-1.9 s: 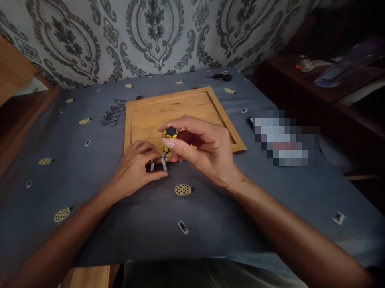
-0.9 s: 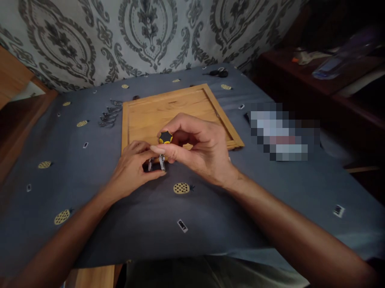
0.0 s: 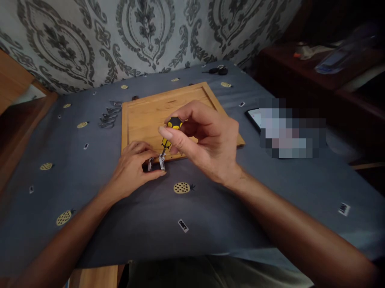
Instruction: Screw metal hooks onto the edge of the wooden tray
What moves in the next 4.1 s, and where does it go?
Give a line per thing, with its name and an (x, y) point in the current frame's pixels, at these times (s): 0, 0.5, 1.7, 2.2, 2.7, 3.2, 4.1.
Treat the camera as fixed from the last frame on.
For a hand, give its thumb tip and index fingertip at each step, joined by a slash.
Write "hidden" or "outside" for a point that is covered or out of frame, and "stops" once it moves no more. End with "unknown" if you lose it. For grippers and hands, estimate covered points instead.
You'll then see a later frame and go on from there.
right hand: (155, 133)/(177, 136) (157, 130)/(168, 134) (153, 138)/(158, 131) (152, 141)/(160, 133) (150, 143)/(159, 134) (150, 141)/(164, 136) (155, 133)/(165, 133)

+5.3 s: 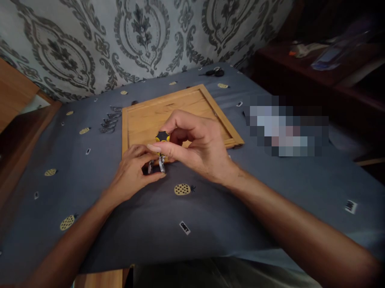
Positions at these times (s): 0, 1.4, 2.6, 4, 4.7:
yellow and black screwdriver: (162, 142) (166, 133) (167, 134) (166, 140) (172, 135)
right hand: (146, 147)/(166, 146) (157, 135)/(159, 131) (154, 138)/(164, 137) (146, 146)/(171, 145) (151, 133)/(179, 138)

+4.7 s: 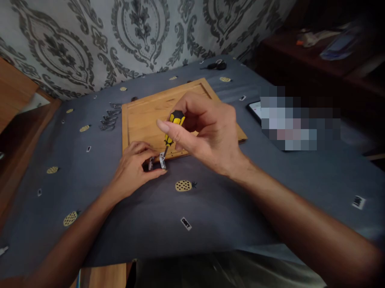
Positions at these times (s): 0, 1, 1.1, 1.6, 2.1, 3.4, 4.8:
yellow and black screwdriver: (173, 129) (168, 133) (165, 131) (165, 136) (162, 136) (167, 133) (163, 138)
right hand: (151, 127)/(180, 132) (152, 134)/(164, 134) (152, 136)/(154, 128) (145, 139)/(170, 140) (144, 142)/(159, 147) (153, 132)/(165, 139) (146, 144)/(168, 145)

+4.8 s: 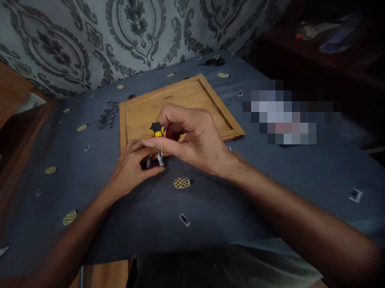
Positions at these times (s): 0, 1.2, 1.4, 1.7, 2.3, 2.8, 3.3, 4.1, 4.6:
yellow and black screwdriver: (158, 134) (161, 129) (159, 131) (158, 133) (165, 122) (162, 126) (161, 128) (158, 132) (155, 134)
right hand: (140, 140)/(163, 142) (146, 133)/(164, 136) (143, 135)/(164, 136) (141, 136)/(164, 138) (150, 120)/(168, 123) (147, 125)/(164, 128) (146, 131)/(167, 133) (142, 136)/(156, 131) (140, 134)/(155, 132)

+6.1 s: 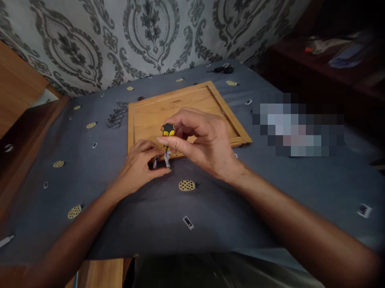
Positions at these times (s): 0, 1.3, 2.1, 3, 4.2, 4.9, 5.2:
right hand: (155, 140)/(167, 139) (163, 130)/(167, 126) (160, 138)/(162, 138) (152, 142)/(175, 144) (162, 133)/(173, 138) stops

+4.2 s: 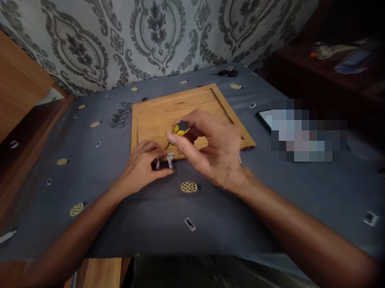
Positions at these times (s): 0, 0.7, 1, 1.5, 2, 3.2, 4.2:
yellow and black screwdriver: (177, 133) (179, 132) (178, 133) (174, 136) (169, 137) (175, 135) (170, 134)
right hand: (168, 134)/(180, 139) (170, 130)/(182, 136) (168, 133)/(179, 136) (161, 137)/(176, 139) (153, 138)/(174, 145) (161, 135)/(175, 137) (157, 138)/(168, 141)

